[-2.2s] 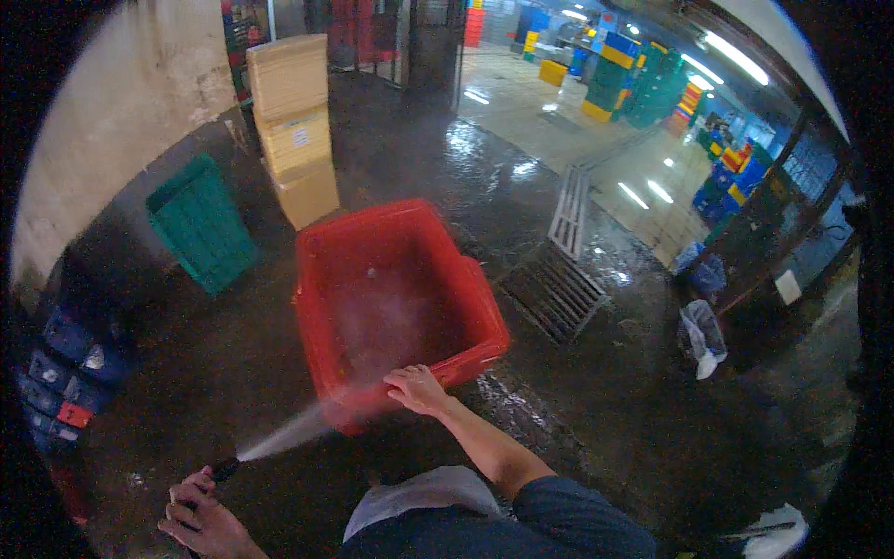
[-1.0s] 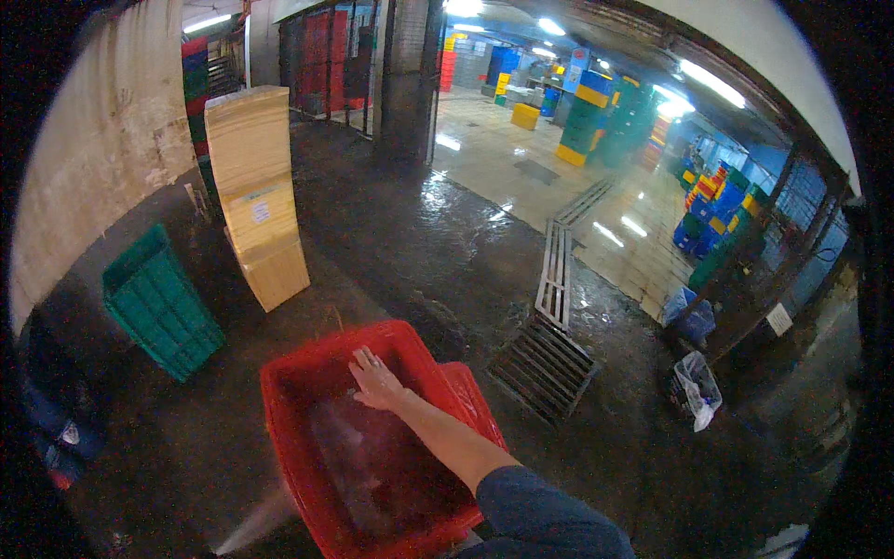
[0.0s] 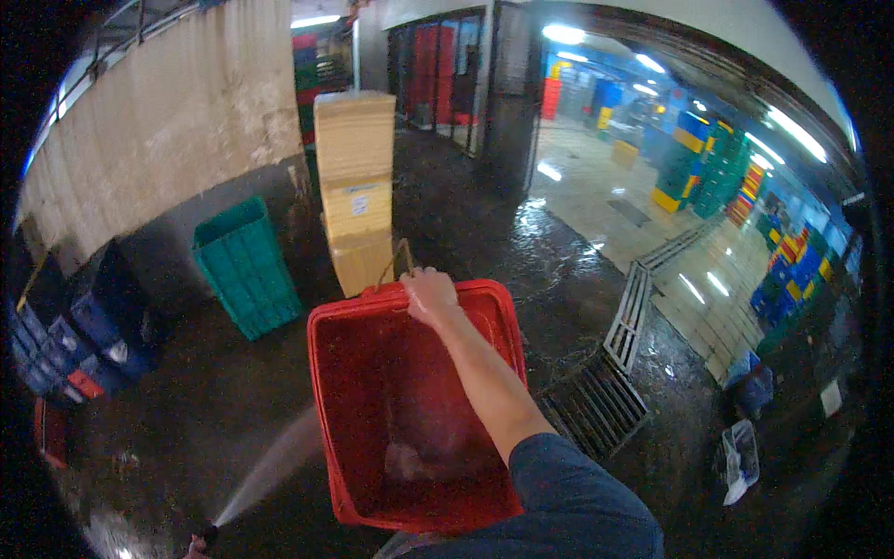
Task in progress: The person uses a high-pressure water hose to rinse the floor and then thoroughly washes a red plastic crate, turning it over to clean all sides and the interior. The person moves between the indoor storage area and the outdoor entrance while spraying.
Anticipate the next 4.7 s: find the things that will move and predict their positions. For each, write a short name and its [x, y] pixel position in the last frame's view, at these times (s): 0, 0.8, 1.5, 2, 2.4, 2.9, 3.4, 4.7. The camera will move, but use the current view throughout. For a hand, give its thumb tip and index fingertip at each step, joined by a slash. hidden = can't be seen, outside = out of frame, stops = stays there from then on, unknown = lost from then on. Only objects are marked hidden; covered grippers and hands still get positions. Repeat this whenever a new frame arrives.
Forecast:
red plastic crate with attached lid: [416, 405] [463, 460] [457, 471] [453, 464] [453, 464] [453, 464] [453, 464] [459, 490]
black hose with spray nozzle: [207, 537] outside outside hidden outside hidden outside hidden
left hand: outside/[191, 547] outside unknown
right hand: [415, 298]/[411, 283] [474, 461]/[477, 413] [483, 487]/[465, 466] [476, 538]/[484, 525] [444, 538]/[442, 525] [455, 558]/[447, 556] [414, 552]/[418, 526] [500, 500]/[489, 465]

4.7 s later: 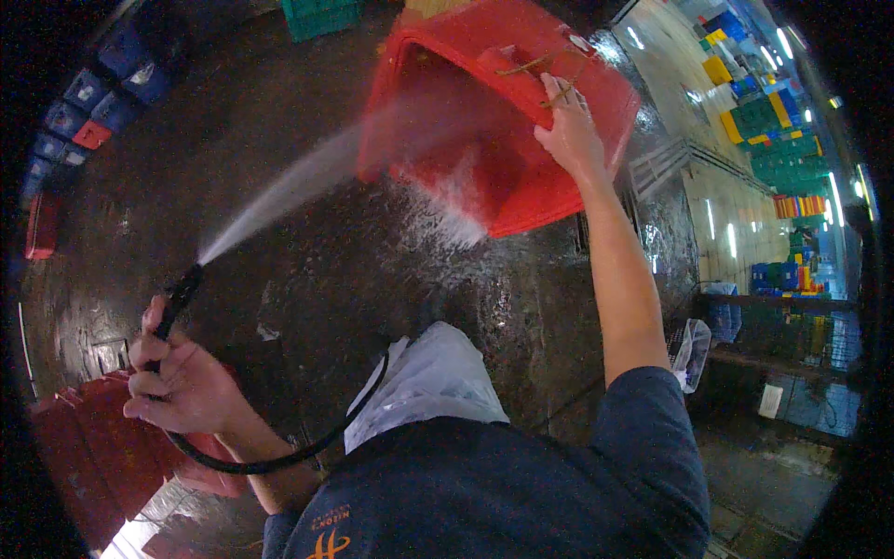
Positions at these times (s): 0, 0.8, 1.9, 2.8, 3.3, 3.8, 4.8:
red plastic crate with attached lid: [500, 115] [502, 101] [505, 111] [528, 88] [528, 85] [543, 100] [574, 115]
black hose with spray nozzle: [182, 292] [202, 250] [109, 336] [151, 241] [158, 168] [185, 52] outside
left hand: [129, 414]/[165, 386] [124, 405]/[170, 393] [83, 449]/[102, 431] [84, 404]/[129, 360] [79, 197]/[104, 215] [83, 108]/[84, 110] [152, 19]/[178, 14]
right hand: [540, 124]/[549, 74] [537, 73]/[550, 47] [577, 114]/[577, 70] [371, 124]/[363, 124] [412, 146]/[420, 134] [567, 93]/[581, 126] [631, 118]/[643, 128]

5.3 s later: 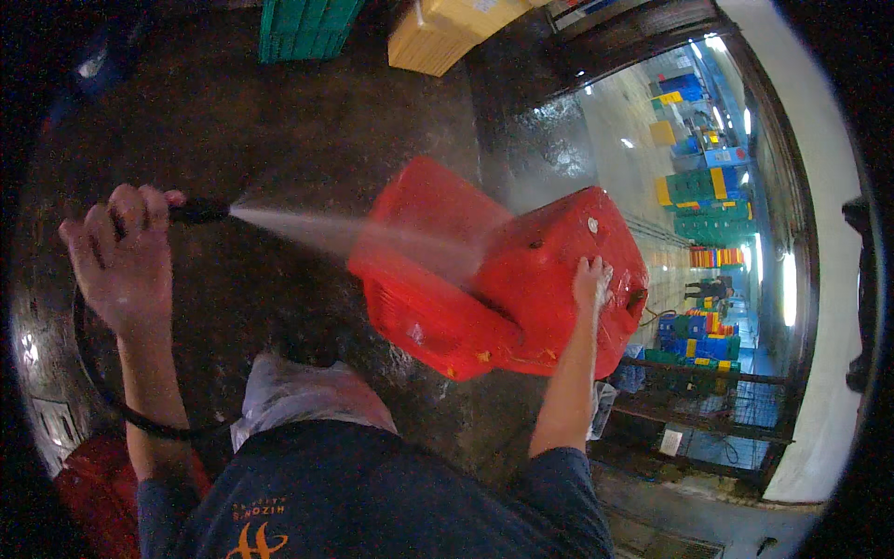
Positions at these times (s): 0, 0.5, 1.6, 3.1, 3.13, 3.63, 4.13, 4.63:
red plastic crate with attached lid: [559, 286] [553, 288] [544, 281] [543, 270] [543, 268] [563, 276] [541, 265] [529, 266]
black hose with spray nozzle: [200, 212] [310, 125] [396, 47] [438, 39] [432, 43] [519, 108] [495, 246] [336, 378]
left hand: [64, 228]/[97, 245] [102, 109]/[163, 165] [354, 1]/[358, 27] outside/[406, 23] [409, 0]/[407, 27] outside [288, 141]/[438, 177] [115, 506]/[212, 500]
right hand: [584, 263]/[607, 267] [549, 231]/[582, 226] [551, 261]/[583, 246] [542, 231]/[585, 210] [542, 231]/[584, 210] [565, 287]/[587, 271] [607, 337]/[588, 337] [567, 324]/[564, 315]

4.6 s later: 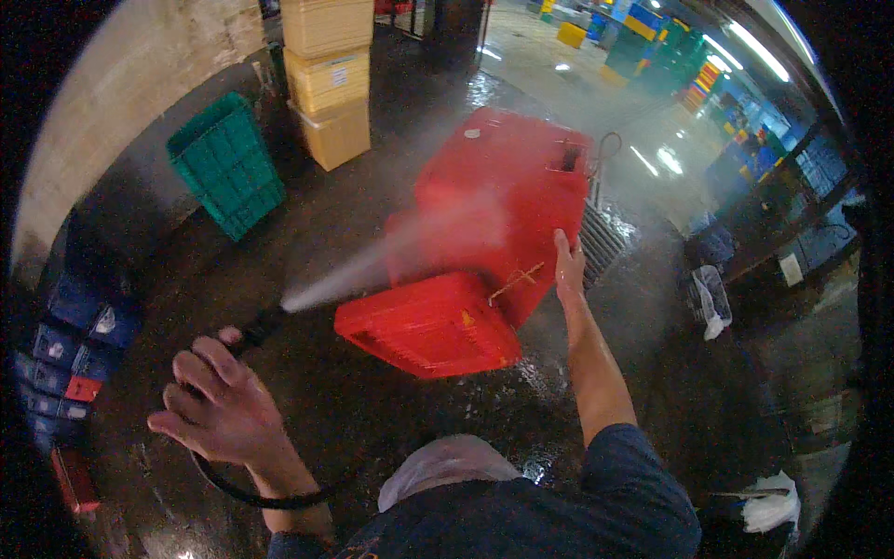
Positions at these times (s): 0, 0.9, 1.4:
red plastic crate with attached lid: [500, 217] [511, 224] [513, 250]
black hose with spray nozzle: [258, 328] [407, 490] [575, 507]
left hand: [149, 415]/[206, 419] outside outside
right hand: [560, 232]/[561, 228] [563, 203]/[553, 174] [530, 237]/[547, 204]

